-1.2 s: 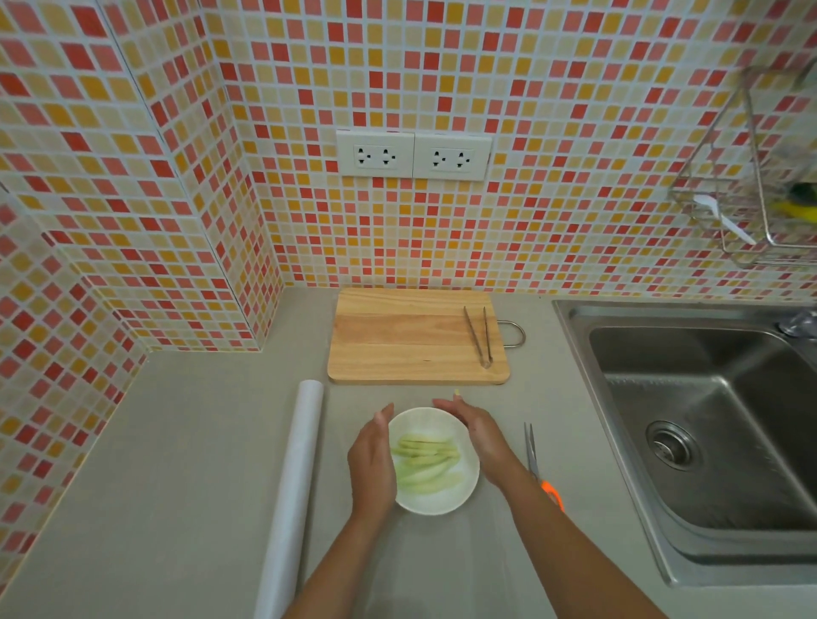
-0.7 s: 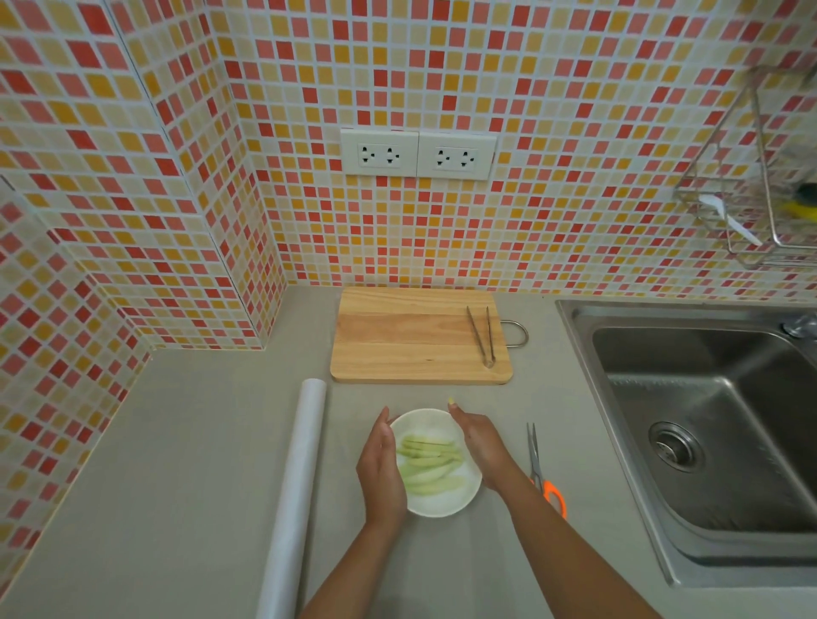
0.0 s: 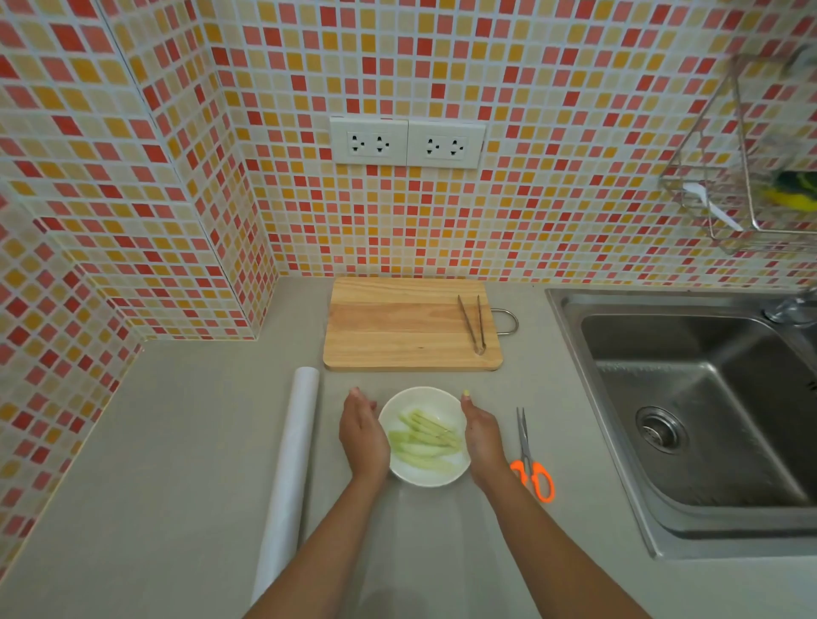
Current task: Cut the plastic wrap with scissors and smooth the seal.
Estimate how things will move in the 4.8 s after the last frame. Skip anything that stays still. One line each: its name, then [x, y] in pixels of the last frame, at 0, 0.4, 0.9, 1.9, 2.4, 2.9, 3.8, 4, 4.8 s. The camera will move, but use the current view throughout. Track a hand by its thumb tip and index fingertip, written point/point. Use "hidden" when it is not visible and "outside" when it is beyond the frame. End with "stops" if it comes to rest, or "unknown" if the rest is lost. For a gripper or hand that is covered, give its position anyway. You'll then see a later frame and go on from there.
plastic-wrapped white bowl of cucumber sticks: [425, 437] [423, 439] [421, 435] [413, 424] [415, 425] [417, 422] [417, 417] [416, 421] [422, 408]
left hand: [349, 390]/[367, 388] [350, 425]/[369, 411] [346, 404]/[363, 404] [340, 397]/[346, 383] [348, 404]/[365, 390] [346, 406]/[382, 391] [354, 386]/[388, 379] [349, 393]/[383, 386] [358, 367]/[392, 371]
right hand: [461, 397]/[444, 417] [452, 393]/[431, 403] [462, 399]/[442, 416] [463, 380]/[447, 380] [473, 393]/[436, 403] [470, 383]/[438, 388] [464, 356]/[427, 387] [493, 387]/[459, 388] [477, 393]/[450, 391]

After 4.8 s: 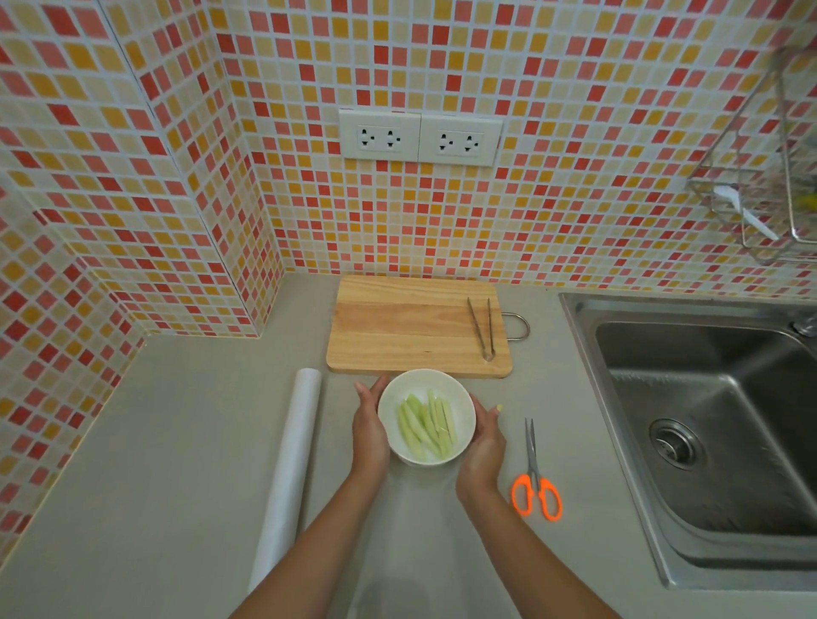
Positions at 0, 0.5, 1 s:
left hand: [361, 373]/[397, 377] [363, 386]/[398, 376] [365, 393]/[391, 383]
right hand: [484, 404]/[455, 400] [480, 384]/[449, 380] [478, 384]/[449, 384]

